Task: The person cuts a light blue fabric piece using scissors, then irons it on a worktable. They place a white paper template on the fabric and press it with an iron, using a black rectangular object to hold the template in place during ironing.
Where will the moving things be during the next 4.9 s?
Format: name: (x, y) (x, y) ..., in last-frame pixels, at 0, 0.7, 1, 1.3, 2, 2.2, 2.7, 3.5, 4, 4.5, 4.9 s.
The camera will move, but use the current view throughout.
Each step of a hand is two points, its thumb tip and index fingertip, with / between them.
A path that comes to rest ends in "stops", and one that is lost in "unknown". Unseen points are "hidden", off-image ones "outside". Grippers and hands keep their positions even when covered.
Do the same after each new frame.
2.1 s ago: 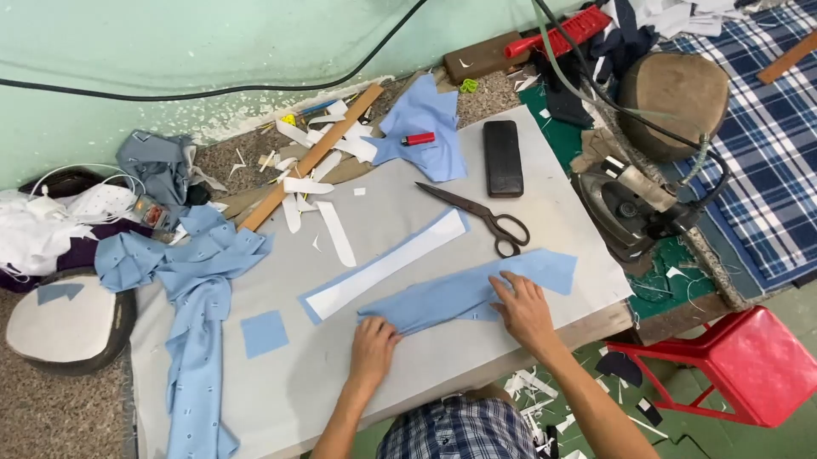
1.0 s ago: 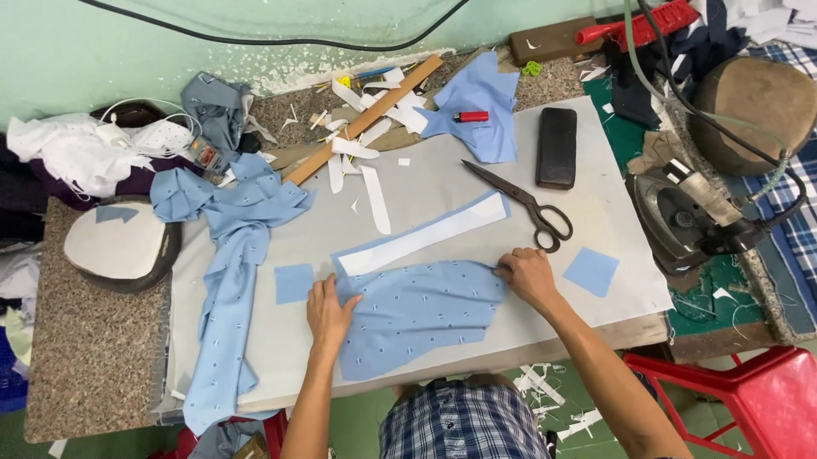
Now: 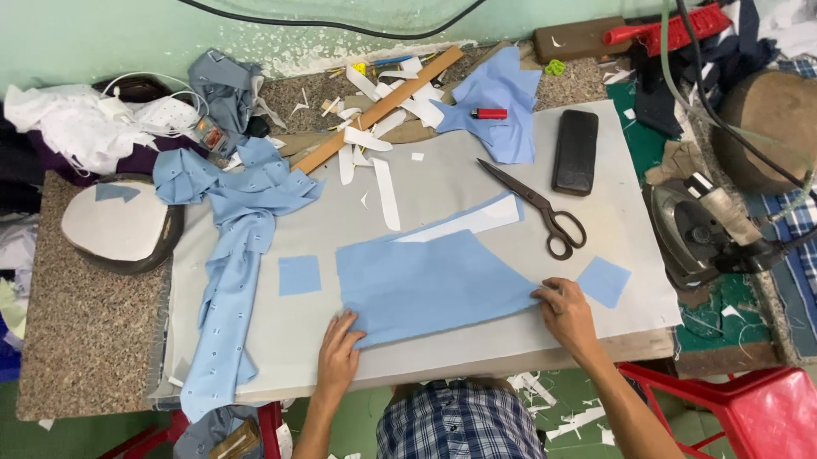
light blue tapered fabric panel: (428, 286) (329, 294) (314, 294) (329, 289) (320, 288) (316, 288) (256, 185) (275, 191) stops
long light blue fabric strip: (189, 175) (189, 175) (189, 175) (199, 180) (333, 244) (425, 259) (432, 249) (517, 245) (467, 286) (443, 299) (403, 316)
large light blue fabric piece: (230, 287) (239, 291) (210, 307) (225, 314) stops
left hand: (356, 341)/(364, 335) (320, 330)/(317, 323) (302, 320)/(300, 316) (305, 308)/(301, 302) (297, 305)/(293, 298) (287, 305)/(282, 299) (300, 207)/(291, 194) (344, 232)/(346, 226) (296, 305)/(310, 296) (296, 352)/(301, 328) (343, 336)/(319, 314)
right hand: (545, 301)/(536, 293) (309, 232)/(310, 225) (317, 301)/(341, 291) (270, 198)/(281, 197) (521, 248)/(505, 264) (612, 283)/(602, 295) (523, 269)/(528, 246) (685, 229)/(694, 224) (612, 277)/(603, 273) (617, 307)/(608, 280) (485, 291)/(492, 282)

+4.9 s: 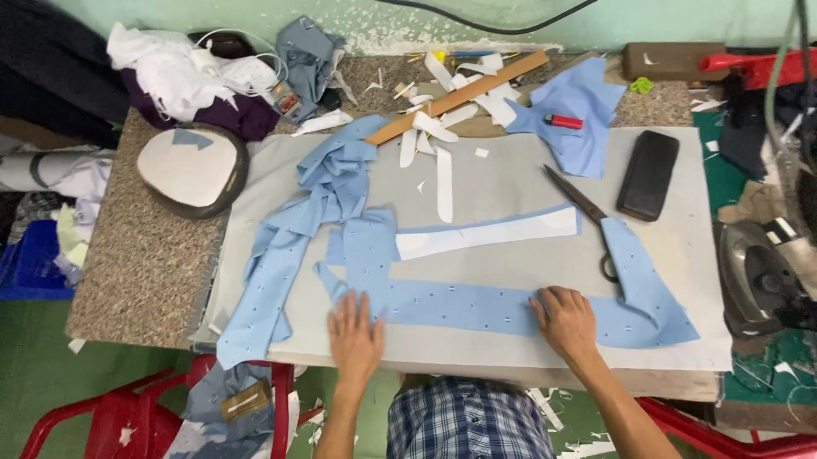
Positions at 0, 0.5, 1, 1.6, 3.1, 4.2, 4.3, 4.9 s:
long light blue fabric strip: (472, 307) (494, 293) stops
blue collar piece with white template: (488, 235) (483, 230) (503, 251) (487, 313) stops
large dark tailor's scissors: (592, 212) (592, 212) (592, 212) (592, 212) (434, 344) (635, 435) (632, 440) (608, 386)
left hand: (385, 318)/(364, 292) (350, 321)/(321, 305) (467, 318)/(511, 306) (397, 298)/(396, 294) (459, 320)/(459, 306) (552, 364)/(535, 317) stops
right hand: (533, 301)/(542, 293) (545, 222)/(581, 229) (543, 279)/(545, 283) (584, 319)/(594, 341) (479, 337)/(475, 311) outside outside (588, 424)/(566, 420)

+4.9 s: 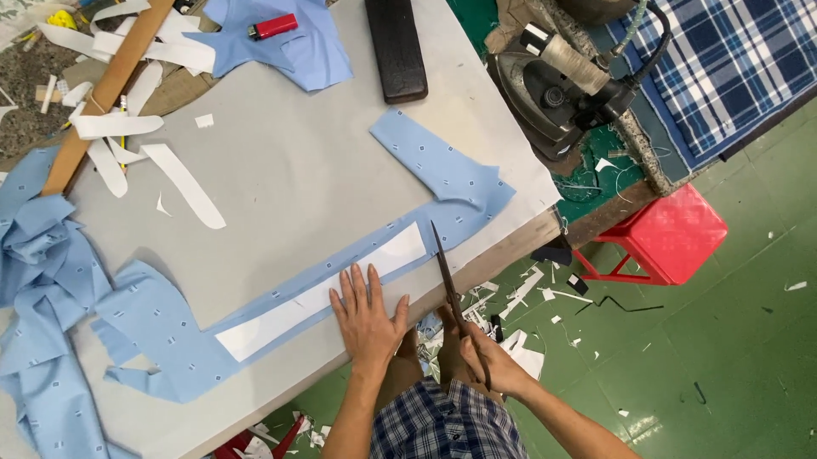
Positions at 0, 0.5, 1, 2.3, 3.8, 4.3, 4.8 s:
large dark tailor's scissors: (454, 302) (453, 283) (488, 274) (239, 427) (426, 286) (555, 233) (491, 211)
light blue angled fabric offcut: hidden hidden (448, 170) (449, 171) (449, 171) (455, 175) (223, 204)
left hand: (407, 298)/(370, 266) (406, 296)/(371, 266) (410, 297)/(373, 264) (214, 412)/(185, 389) (328, 417)/(320, 405) (400, 144)/(380, 139) (193, 286)/(195, 290)
right hand: (460, 342)/(449, 342) (461, 318)/(458, 331) (496, 308)/(482, 319) outside/(267, 440) (446, 326)/(434, 328) (567, 277)/(537, 276) (503, 250)/(491, 255)

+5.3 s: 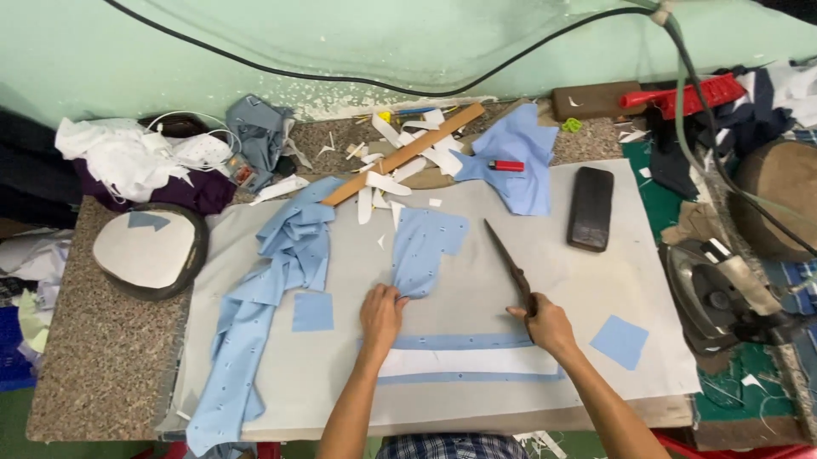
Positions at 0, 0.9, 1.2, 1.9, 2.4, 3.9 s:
long light blue fabric strip: (460, 342) (459, 342) (453, 340) (512, 354) outside hidden
blue collar piece with white template: (462, 362) (462, 360) (452, 359) (513, 357) outside hidden
large dark tailor's scissors: (521, 280) (496, 235) stops
left hand: (406, 300)/(396, 300) (369, 356)/(346, 353) (359, 354)/(358, 362) (475, 355)/(453, 350) outside/(289, 458) (404, 359)/(386, 327)
right hand: (509, 312)/(528, 301) (493, 341)/(492, 322) (511, 366)/(512, 348) (562, 349)/(565, 335) outside (441, 389)/(444, 363)

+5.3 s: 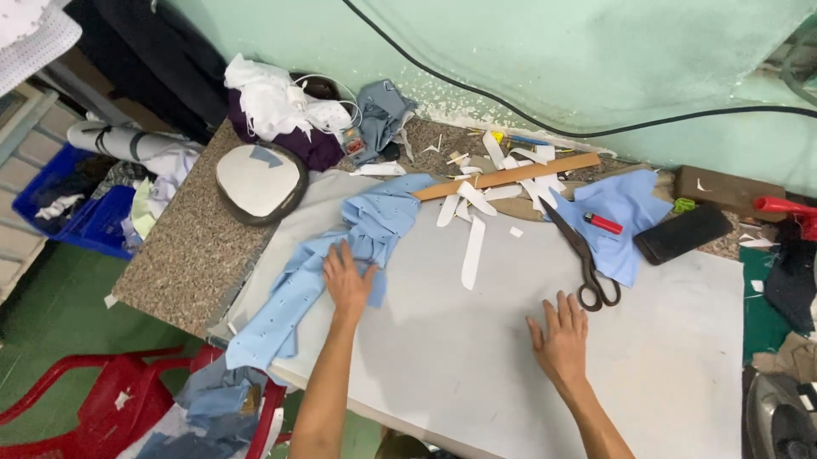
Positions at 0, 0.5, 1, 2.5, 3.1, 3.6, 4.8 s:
large light blue fabric piece: (300, 293) (401, 365) (531, 385) (457, 335) (460, 297) (561, 436) (464, 386)
left hand: (373, 268)/(352, 248) (498, 418)/(506, 411) (407, 353)/(402, 322) (409, 309)/(420, 299) (335, 264)/(341, 241) outside (425, 418)/(421, 381)
right hand: (531, 320)/(547, 302) (517, 357)/(507, 361) (620, 415)/(679, 430) (583, 332)/(578, 305) (658, 316)/(635, 292) (646, 333)/(613, 282) outside/(633, 444)

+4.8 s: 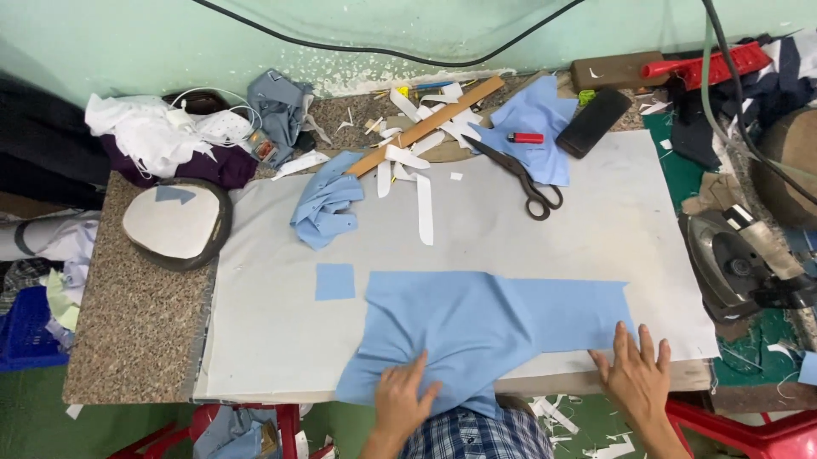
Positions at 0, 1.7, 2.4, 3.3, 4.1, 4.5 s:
large light blue fabric piece: (460, 331) outside (450, 326) (444, 330) stops
small blue fabric scrap: hidden hidden hidden hidden (494, 138) (508, 216)
left hand: (435, 375)/(419, 344) outside (349, 302)/(335, 294) (364, 386)/(339, 358) (454, 313)/(432, 288) (456, 310)/(433, 287)
right hand: (589, 355)/(616, 317) outside (580, 306)/(594, 285) (548, 331)/(558, 315) (533, 153)/(527, 152) (528, 241)/(519, 241)

